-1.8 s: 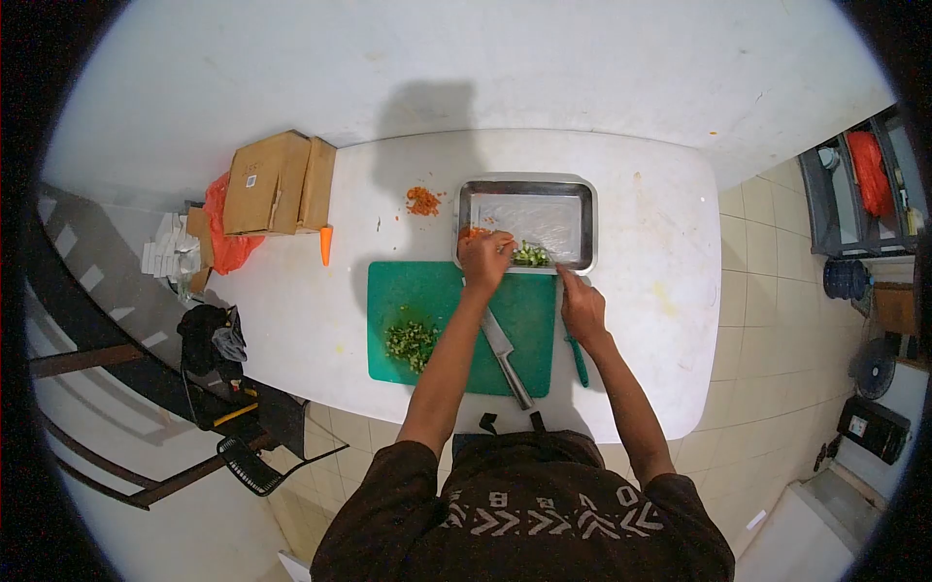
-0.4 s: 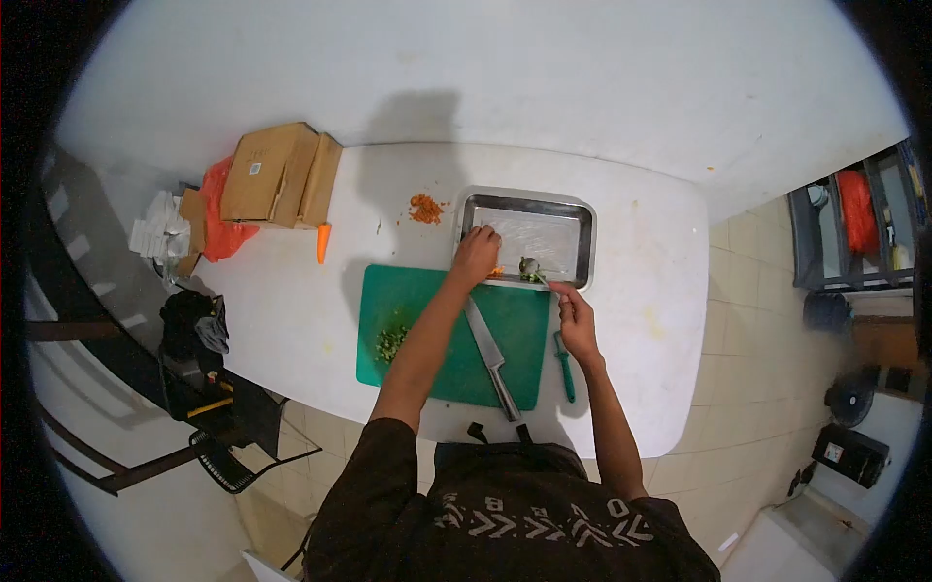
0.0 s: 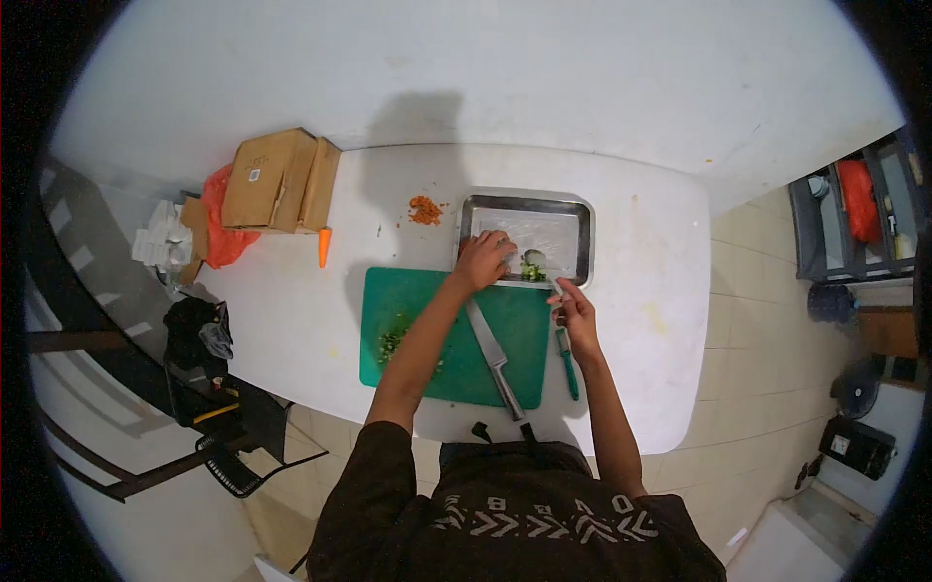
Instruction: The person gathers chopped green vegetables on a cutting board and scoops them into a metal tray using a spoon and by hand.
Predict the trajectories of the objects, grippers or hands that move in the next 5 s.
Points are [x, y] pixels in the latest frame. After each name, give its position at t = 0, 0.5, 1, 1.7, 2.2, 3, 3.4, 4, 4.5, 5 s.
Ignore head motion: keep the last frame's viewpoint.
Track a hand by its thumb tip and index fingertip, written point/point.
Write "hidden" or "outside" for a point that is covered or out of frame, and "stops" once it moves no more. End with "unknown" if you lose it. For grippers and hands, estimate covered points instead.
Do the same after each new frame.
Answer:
metal spoon: [549, 278] [550, 283] [554, 281] [544, 289] [519, 313] [442, 369] [422, 347] [414, 367] [417, 366] [427, 365]
pile of chopped green vegetables: [392, 345] [392, 345] [392, 345] [392, 345] [392, 345] [392, 345] [406, 355] [402, 358] [411, 356] [415, 353]
left hand: [507, 261]/[510, 253] [501, 264]/[501, 261] [491, 240]/[493, 235] [489, 249]/[489, 245] [482, 348]/[485, 335] [393, 375]/[374, 354] [406, 360]/[376, 335] [392, 358]/[377, 334] [402, 359]/[395, 346] [403, 360]/[394, 349]
right hand: [563, 292]/[557, 280] [561, 302]/[555, 293] [562, 299]/[561, 295] [551, 312]/[551, 308] [530, 335]/[520, 334] [455, 395]/[453, 376] [435, 374]/[432, 352] [421, 380]/[419, 363] [427, 378]/[425, 363] [435, 374]/[429, 362]

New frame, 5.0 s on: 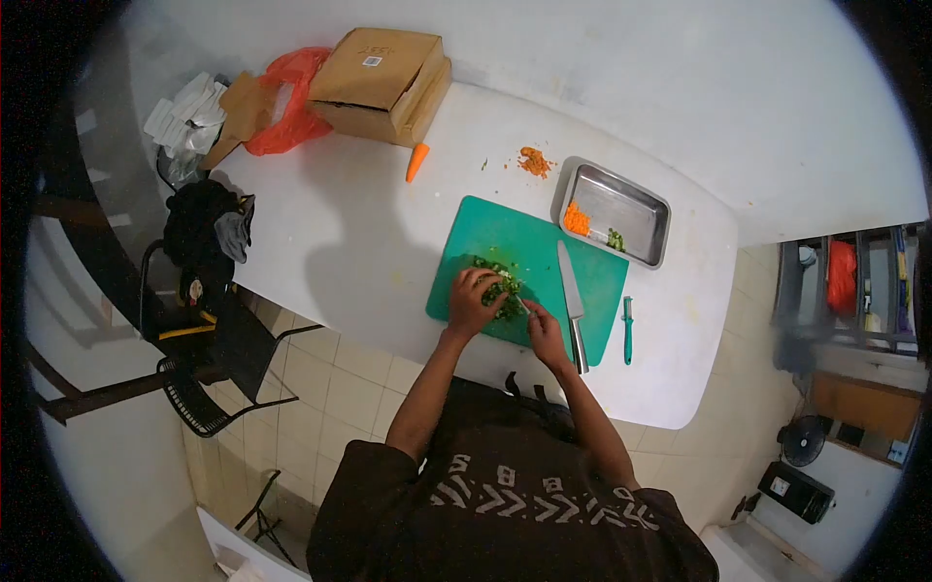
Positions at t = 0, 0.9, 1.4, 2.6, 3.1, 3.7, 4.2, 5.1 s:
metal spoon: [521, 303] [637, 255] [634, 255] [629, 244] [635, 237] [619, 257] [526, 250] [517, 297]
left hand: [504, 292]/[499, 278] [627, 245]/[628, 235] [621, 243]/[624, 236] [586, 198]/[586, 197] [601, 224]/[600, 217] [558, 272]/[559, 262] [489, 295]/[462, 265] [514, 313]/[488, 279]
right hand: [531, 313]/[523, 301] [644, 268]/[638, 256] [637, 279]/[638, 258] [632, 276]/[635, 254] [637, 263]/[638, 245] [621, 289]/[622, 272] [542, 270]/[538, 262] [529, 304]/[524, 295]

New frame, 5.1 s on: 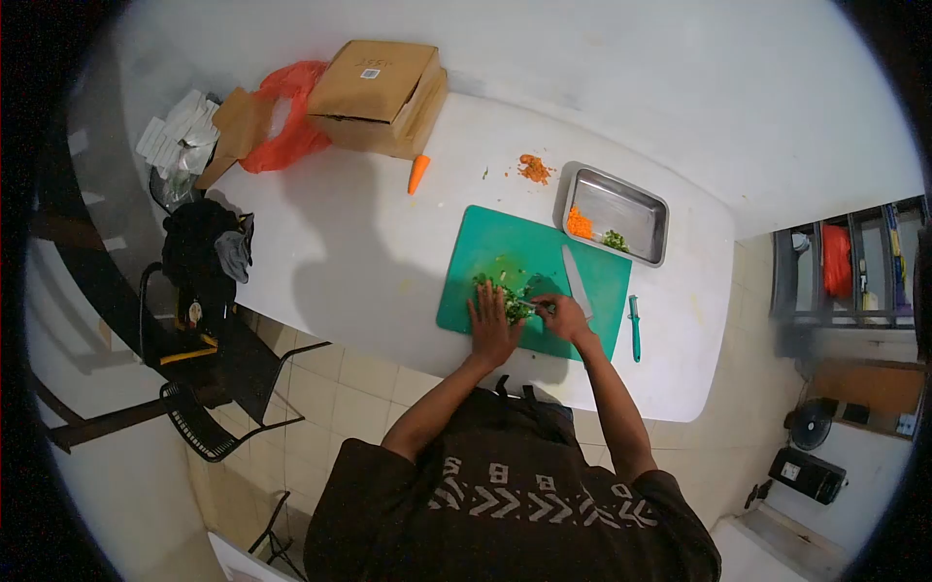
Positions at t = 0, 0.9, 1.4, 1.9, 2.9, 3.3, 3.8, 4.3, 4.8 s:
metal spoon: [526, 303] [538, 286] [599, 264] [650, 244] [638, 253] [652, 244] [626, 247] [659, 237] [648, 254]
left hand: [525, 319]/[497, 286] [508, 297]/[492, 269] [585, 270]/[581, 244] [624, 240]/[627, 225] [601, 237]/[609, 223] [611, 237]/[612, 225] [588, 235]/[595, 227] [596, 231]/[607, 219] [601, 215]/[603, 220]
right hand: [539, 309]/[533, 300] [569, 283]/[554, 283] [632, 267]/[617, 267] [669, 259]/[659, 252] [656, 274]/[646, 263] [659, 266]/[658, 252] [645, 268]/[637, 251] [666, 265]/[662, 250] [655, 272]/[652, 260]

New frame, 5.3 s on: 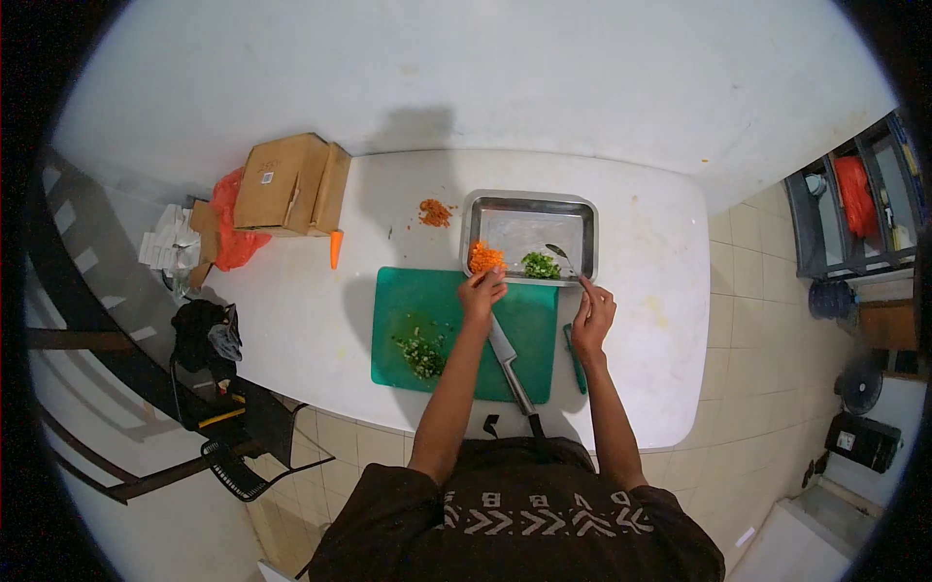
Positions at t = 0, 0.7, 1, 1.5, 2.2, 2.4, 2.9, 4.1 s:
metal spoon: [568, 262] [535, 290] [449, 334] [448, 357] [444, 365] [448, 362] [467, 350] [561, 278]
left hand: [494, 267]/[495, 267] [440, 331]/[444, 323] [406, 363]/[392, 347] [433, 365]/[398, 343] [395, 354]/[385, 331] [393, 352]/[383, 331] [423, 337]/[427, 328] [539, 247]/[545, 234]
right hand: [587, 296]/[584, 279] [557, 322]/[554, 305] [476, 349]/[471, 339] [469, 373]/[469, 365] [464, 373]/[462, 367] [473, 370]/[467, 364] [495, 351]/[488, 347] [577, 293]/[570, 283]

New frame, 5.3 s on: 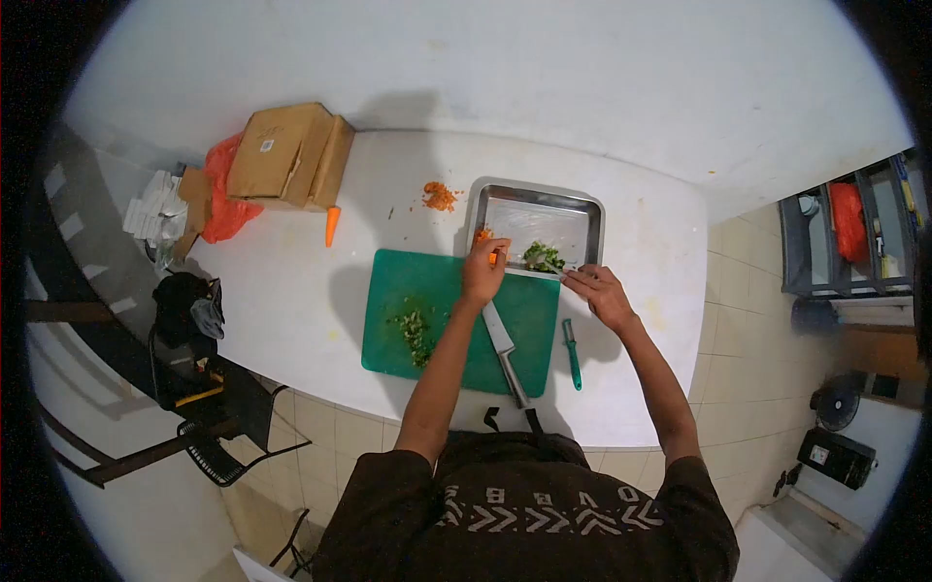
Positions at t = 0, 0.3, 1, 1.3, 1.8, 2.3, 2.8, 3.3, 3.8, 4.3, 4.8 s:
metal spoon: [553, 269] [583, 243] [572, 270] [552, 277] [415, 279] [442, 345] [443, 343] [484, 322] [569, 262] [562, 271] [554, 278]
pile of chopped green vegetables: [414, 335] [414, 335] [414, 335] [414, 335] [414, 335] [435, 347] [423, 344] [413, 341] stops
left hand: [503, 247]/[505, 238] [535, 245]/[529, 231] [543, 261]/[528, 238] [482, 314]/[467, 289] [408, 345]/[374, 324] [444, 343]/[397, 312] [425, 350]/[383, 313] [462, 319]/[431, 280] [536, 236]/[538, 208] [554, 247]/[549, 221] [516, 265]/[510, 230]
right hand: [586, 289]/[565, 278] [605, 265]/[599, 252] [585, 297]/[579, 278] [566, 309]/[559, 291] [446, 291]/[438, 284] [459, 343]/[456, 343] [471, 337]/[463, 337] [517, 313]/[504, 316] [598, 265]/[583, 264] [577, 305]/[572, 286] [571, 302]/[563, 287]

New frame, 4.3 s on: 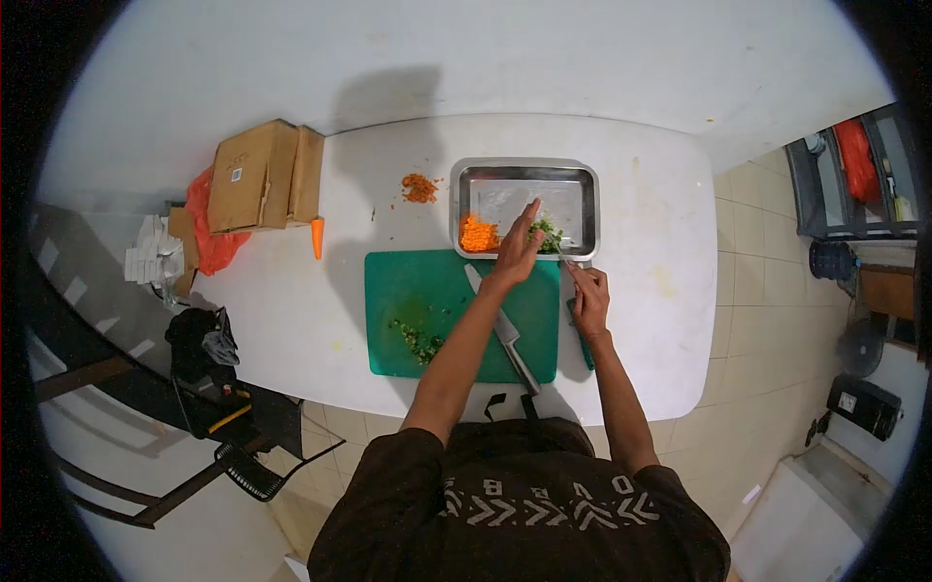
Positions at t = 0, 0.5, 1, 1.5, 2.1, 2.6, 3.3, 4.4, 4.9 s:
metal spoon: [558, 250] [546, 264] [401, 314] [436, 303] [464, 312] [465, 315] [450, 338] [467, 354] [453, 365]
pile of chopped green vegetables: [418, 340] [418, 340] [418, 340] [431, 345] [438, 345] [440, 345] [435, 343] [450, 342] [435, 352]
left hand: [543, 229]/[535, 199] [502, 257]/[492, 219] [393, 347]/[367, 332] [435, 361]/[405, 329] [445, 349]/[411, 321] [444, 354]/[412, 327] [438, 360]/[408, 330] [450, 356]/[423, 324] [436, 368]/[405, 328]
right hand: [578, 284]/[570, 265] [567, 287]/[557, 272] [425, 311]/[419, 306] [464, 311]/[458, 304] [492, 335]/[487, 324] [490, 343]/[488, 328] [477, 354]/[474, 341] [485, 381]/[482, 366] [474, 375]/[468, 365]

